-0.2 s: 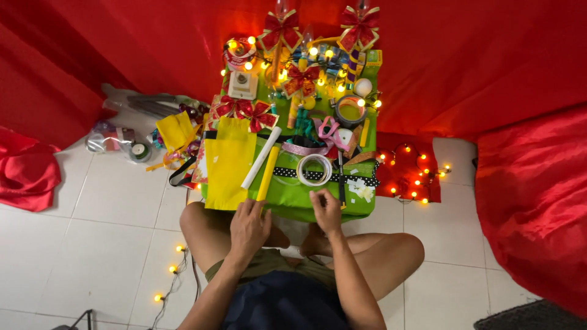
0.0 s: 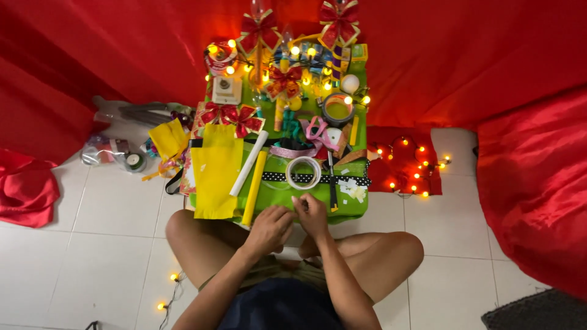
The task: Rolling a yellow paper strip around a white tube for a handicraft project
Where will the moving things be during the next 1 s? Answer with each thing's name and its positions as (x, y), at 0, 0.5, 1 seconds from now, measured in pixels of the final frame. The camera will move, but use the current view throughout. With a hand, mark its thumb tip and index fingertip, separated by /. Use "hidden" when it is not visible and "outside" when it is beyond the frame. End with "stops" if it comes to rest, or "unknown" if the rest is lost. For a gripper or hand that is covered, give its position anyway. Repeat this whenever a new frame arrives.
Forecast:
left hand: (297, 222)/(296, 218) (292, 213)/(289, 208) (292, 210)/(289, 204)

